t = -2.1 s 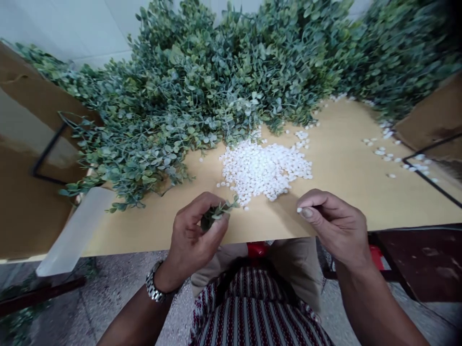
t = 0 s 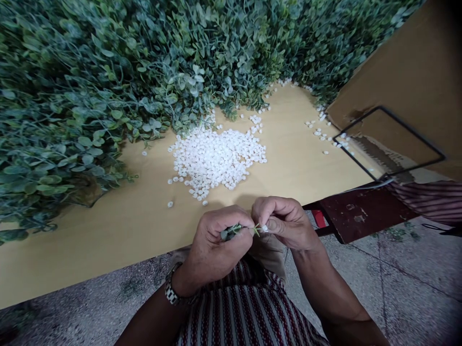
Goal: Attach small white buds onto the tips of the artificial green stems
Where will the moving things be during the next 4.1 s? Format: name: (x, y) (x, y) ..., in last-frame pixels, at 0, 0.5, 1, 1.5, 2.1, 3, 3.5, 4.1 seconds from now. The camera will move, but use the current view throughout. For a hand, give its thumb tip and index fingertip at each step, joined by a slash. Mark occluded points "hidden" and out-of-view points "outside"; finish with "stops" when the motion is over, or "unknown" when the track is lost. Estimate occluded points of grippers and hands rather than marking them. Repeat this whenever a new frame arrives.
small white bud: (264, 229) (264, 229) (262, 230) (259, 231) (256, 227) (248, 226) hidden hidden
left hand: (254, 231)/(260, 243) (250, 230)/(256, 242) (248, 231)/(254, 243) (245, 231)/(253, 245) (249, 226)/(254, 240) (246, 223)/(248, 238) (236, 225)/(242, 218) (251, 232)/(239, 175)
right hand: (265, 226)/(262, 228) (264, 228)/(262, 230) (263, 227)/(259, 230) (262, 229)/(259, 231) (257, 226)/(256, 230) (251, 223)/(252, 228) (266, 221)/(266, 224) (255, 219)/(246, 222)

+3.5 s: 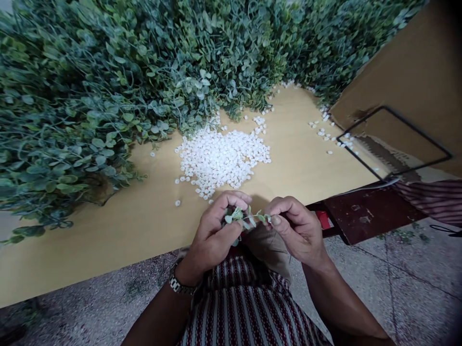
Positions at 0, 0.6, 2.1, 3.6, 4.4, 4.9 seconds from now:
green leafy plastic sprig: (245, 218) (249, 221) (251, 214) (241, 198) stops
left hand: (243, 222)/(249, 215) (258, 229)/(246, 174) (253, 215)/(255, 201) (241, 200)/(244, 202) (247, 200)/(250, 200) (248, 202)/(250, 202)
right hand: (272, 219)/(272, 221) (261, 216)/(252, 219) (265, 214)/(263, 216) (276, 179)/(273, 181) (275, 180)/(271, 184) (271, 179)/(267, 180)

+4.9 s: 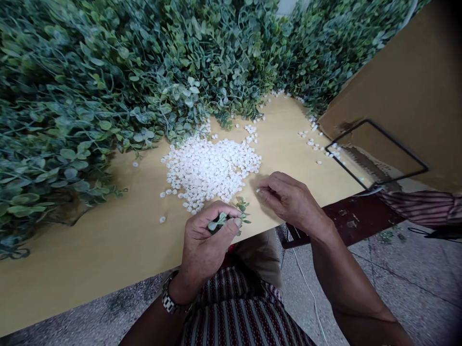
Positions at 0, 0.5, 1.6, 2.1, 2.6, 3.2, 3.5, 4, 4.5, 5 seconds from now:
green leafy plastic sprig: (230, 217) (231, 221) (235, 235) (236, 234) (234, 232) (235, 235) (236, 235) (239, 237) stops
small white bud: (258, 191) (259, 227) (256, 234) (254, 233) (254, 236) (256, 238) (255, 238) stops
left hand: (239, 220)/(242, 221) (244, 224)/(250, 225) (246, 231)/(254, 234) (257, 235)/(256, 235) (248, 230)/(252, 236) (247, 231)/(254, 238) (248, 233)/(254, 240) (247, 234)/(254, 243) stops
right hand: (263, 192)/(259, 192) (260, 227)/(260, 228) (258, 234)/(256, 234) (257, 232)/(254, 233) (256, 235)/(254, 236) (258, 238)/(256, 238) (257, 237)/(255, 237) stops

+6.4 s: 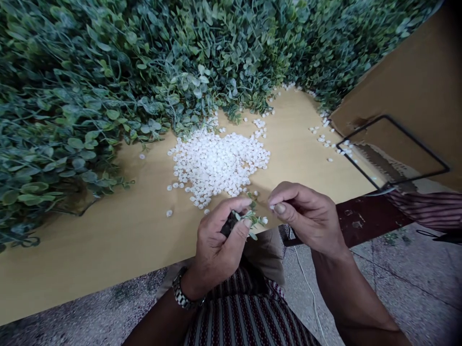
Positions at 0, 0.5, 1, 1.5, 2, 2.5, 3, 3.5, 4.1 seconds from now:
green leafy plastic sprig: (248, 219) (247, 223) (251, 226) (253, 230) (256, 235) (257, 235) (261, 242) (261, 239) (260, 237)
small white bud: (264, 220) (264, 225) (267, 231) (265, 238) (268, 240) (268, 240) (268, 248) (268, 247) (267, 244)
small white bud: (271, 207) (264, 217) (267, 224) (267, 231) (267, 233) (267, 233) (269, 240) (266, 235) (262, 231)
left hand: (249, 220)/(254, 212) (246, 222)/(257, 228) (255, 226)/(266, 227) (256, 229)/(266, 237) (259, 232)/(269, 239) (259, 234)/(268, 238) (262, 236)/(270, 246) (259, 232)/(267, 246) (261, 228)/(269, 241)
right hand: (275, 206)/(270, 204) (268, 219)/(264, 216) (271, 223)/(271, 224) (270, 232)/(270, 228) (269, 234)/(268, 233) (271, 234)/(270, 233) (269, 238)/(269, 237) (267, 235)/(268, 234) (263, 231)/(264, 230)

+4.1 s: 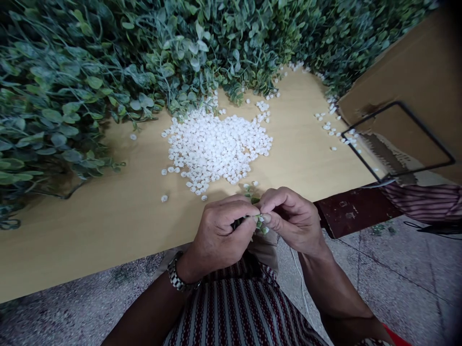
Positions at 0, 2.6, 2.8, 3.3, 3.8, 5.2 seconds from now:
green leafy plastic sprig: hidden hidden (172, 163) (235, 223) (230, 230) (224, 221)
small white bud: hidden hidden hidden hidden (273, 194) (271, 205)
right hand: (262, 218)/(263, 217) (250, 196)/(242, 193) (259, 200)/(252, 188) (260, 231)/(254, 241) (258, 237)/(246, 243) (269, 204)/(268, 207)

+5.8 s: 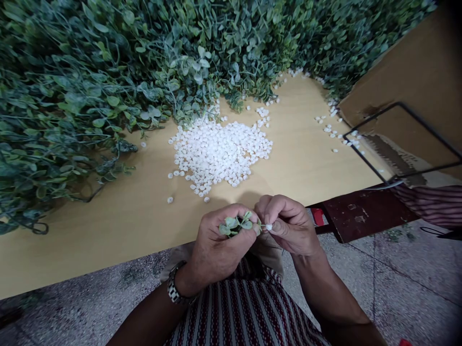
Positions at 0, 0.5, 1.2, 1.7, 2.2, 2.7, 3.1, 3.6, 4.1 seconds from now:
green leafy plastic sprig: (238, 224) (240, 230) (236, 227) (238, 229) (239, 233) (235, 231) (239, 235) (240, 234) (238, 225)
small white bud: (269, 227) (262, 230) (258, 229) (258, 230) (255, 232) (259, 234) (258, 237) (258, 237) (260, 226)
left hand: (255, 226)/(259, 232) (249, 230)/(254, 239) (245, 228)/(249, 237) (242, 230)/(248, 239) (243, 232)/(249, 241) (238, 233)/(247, 241) (240, 236)/(249, 245) (243, 237)/(250, 246) (250, 228)/(253, 230)
right hand: (270, 228)/(270, 227) (263, 231)/(262, 232) (261, 230)/(261, 228) (260, 231)/(259, 232) (258, 233)/(258, 235) (261, 233)/(260, 236) (259, 236)/(260, 239) (260, 236)/(260, 239) (263, 225)/(263, 229)

